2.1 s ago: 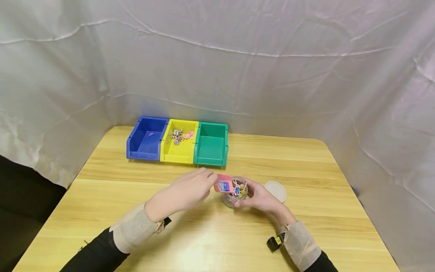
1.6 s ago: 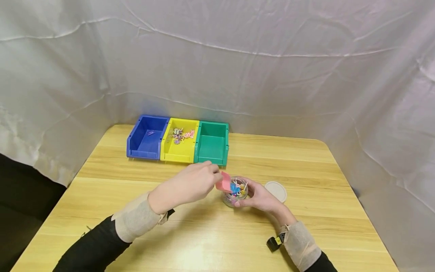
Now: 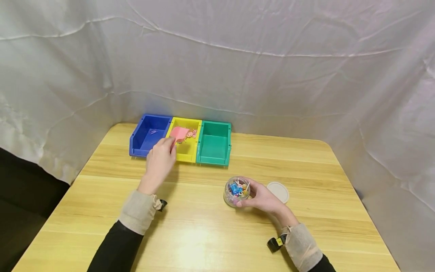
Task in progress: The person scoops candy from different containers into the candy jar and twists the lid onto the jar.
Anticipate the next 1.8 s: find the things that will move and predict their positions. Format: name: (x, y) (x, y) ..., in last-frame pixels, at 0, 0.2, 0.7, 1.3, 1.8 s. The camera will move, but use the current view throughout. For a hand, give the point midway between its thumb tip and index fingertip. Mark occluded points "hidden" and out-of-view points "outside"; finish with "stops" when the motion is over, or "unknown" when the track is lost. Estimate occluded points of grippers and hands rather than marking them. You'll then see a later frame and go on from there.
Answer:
pink plastic scoop: (179, 135) (178, 138) (180, 146) (181, 148) (181, 149)
left hand: (176, 142) (177, 145) (180, 154) (180, 155) (180, 152)

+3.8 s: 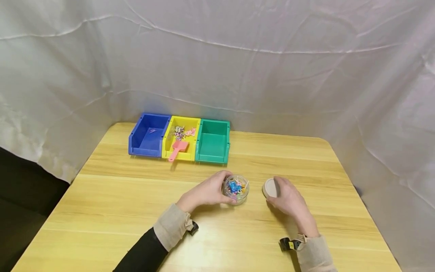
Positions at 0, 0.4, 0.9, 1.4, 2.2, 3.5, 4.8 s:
white round jar lid: (274, 188) (262, 175) (245, 179) (239, 183) stops
right hand: (273, 187) (261, 173) (244, 178) (235, 186) (233, 185) (236, 184) (235, 182)

